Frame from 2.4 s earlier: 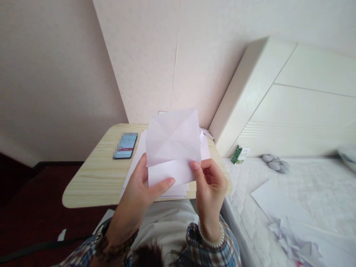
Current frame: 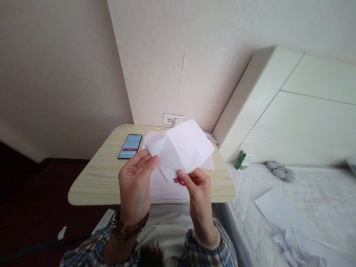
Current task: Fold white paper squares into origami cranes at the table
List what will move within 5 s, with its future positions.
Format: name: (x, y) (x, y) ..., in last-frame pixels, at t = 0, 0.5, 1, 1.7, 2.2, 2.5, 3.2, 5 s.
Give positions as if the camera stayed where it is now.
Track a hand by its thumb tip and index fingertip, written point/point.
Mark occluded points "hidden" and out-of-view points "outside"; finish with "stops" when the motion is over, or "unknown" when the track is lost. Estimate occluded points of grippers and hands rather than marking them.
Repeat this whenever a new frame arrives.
white paper square: (180, 149) (178, 150) (178, 150) (176, 170) (176, 182) (178, 183) (173, 180) (179, 180)
left hand: (162, 154)/(157, 147) (150, 149)/(146, 146) (159, 152)/(150, 146) (174, 173)/(174, 160) (178, 177)/(177, 168) (168, 170)/(164, 175) (174, 173)/(175, 179) (171, 165)/(163, 174)
right hand: (176, 171)/(178, 179) (178, 171)/(179, 182) (177, 172)/(178, 182) (178, 171)/(179, 171) (184, 168)/(187, 176) (196, 165)/(198, 173) (177, 172)/(175, 175) (197, 168)/(202, 177)

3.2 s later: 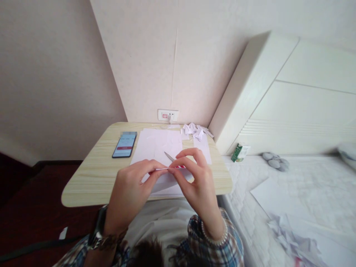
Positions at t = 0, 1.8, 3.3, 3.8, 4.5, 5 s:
white paper square: (167, 176) (173, 176) (168, 170) (167, 165) (168, 158) (165, 164)
left hand: (167, 169)/(169, 174) (164, 160)/(157, 170) (155, 153)/(153, 150) (154, 150)/(152, 147) (153, 153)/(145, 133) (158, 157)/(145, 131)
right hand: (171, 167)/(168, 170) (191, 162)/(196, 171) unknown

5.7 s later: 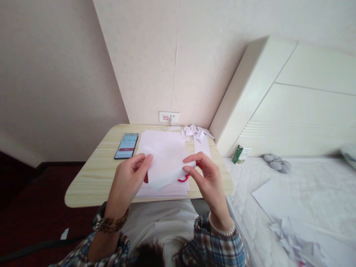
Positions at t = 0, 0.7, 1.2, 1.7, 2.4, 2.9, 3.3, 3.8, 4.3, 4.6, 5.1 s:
white paper square: (166, 168) (177, 178) (169, 176) (165, 170) (170, 176) (176, 169) (174, 176) (173, 170) (176, 173) (178, 173) (181, 173)
left hand: (155, 158)/(150, 167) (172, 172)/(174, 166) (169, 166)/(169, 163) (162, 162)/(161, 151) (168, 166)/(167, 153) (159, 159)/(178, 155) (165, 158)/(169, 155) (161, 157)/(167, 155) (160, 165)/(177, 162) (171, 170)/(179, 167) (176, 172)/(174, 171)
right hand: (184, 165)/(184, 163) (193, 158)/(194, 161) (190, 165)/(191, 153) (191, 183)/(178, 166) (184, 177)/(175, 175) (190, 163)/(185, 162) (185, 190)/(177, 181) (188, 181)/(181, 173) (186, 171)/(185, 176) (188, 168)/(188, 172) (190, 164)/(197, 165)

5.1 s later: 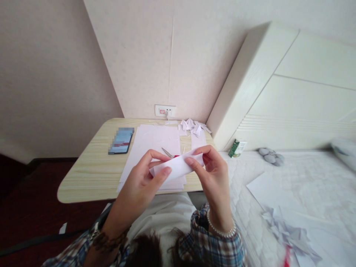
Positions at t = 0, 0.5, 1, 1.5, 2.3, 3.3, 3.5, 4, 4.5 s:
white paper square: (176, 166) (176, 170) (176, 172) (173, 172) (170, 186) (171, 174) (171, 174) (172, 176) (169, 180)
left hand: (170, 165)/(168, 164) (170, 168)/(170, 164) (171, 170)/(176, 169) (166, 166)/(170, 172) (171, 173)/(166, 187) (167, 163)/(163, 177) (166, 163)/(164, 174) (170, 162)/(168, 164) (165, 159)/(169, 164)
right hand: (186, 158)/(193, 159) (189, 158)/(190, 160) (188, 159)/(188, 162) (184, 163)/(184, 167) (180, 166)/(181, 173) (182, 156)/(185, 164) stops

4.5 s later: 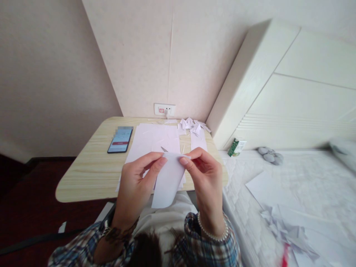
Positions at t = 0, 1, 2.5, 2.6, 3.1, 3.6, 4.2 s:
white paper square: (169, 179) (166, 174) (155, 160) (153, 159) (163, 170) (164, 171) (162, 158)
left hand: (164, 158)/(168, 163) (155, 153)/(158, 160) (139, 145)/(143, 151) (138, 144)/(142, 152) (160, 154)/(162, 162) (166, 164)/(163, 173) (163, 154)/(160, 151)
right hand: (179, 157)/(183, 163) (171, 158)/(177, 168) (162, 163)/(167, 178) (161, 164)/(165, 178) (170, 161)/(172, 163) (174, 156)/(176, 160) (178, 153)/(179, 159)

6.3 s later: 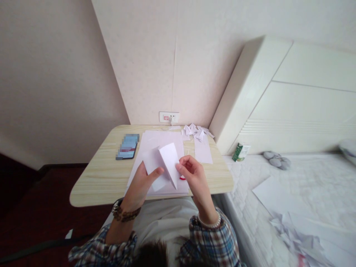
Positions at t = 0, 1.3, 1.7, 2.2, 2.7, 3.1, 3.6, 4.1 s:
white paper square: (164, 166) (170, 164) (173, 172) (171, 176) (174, 172) (174, 176) (173, 178) (171, 176)
left hand: (167, 165)/(162, 155) (163, 162)/(156, 153) (168, 163)/(165, 155) (160, 161)/(166, 153) (172, 171)/(160, 146) (176, 174)/(168, 150) (162, 162)/(167, 168) (164, 166)/(163, 171)
right hand: (176, 164)/(180, 167) (192, 162)/(192, 166) (179, 168)/(173, 165) (176, 168)/(182, 170) (181, 164)/(187, 166) (180, 168)/(180, 169) (179, 168)/(177, 171) (184, 164)/(183, 166)

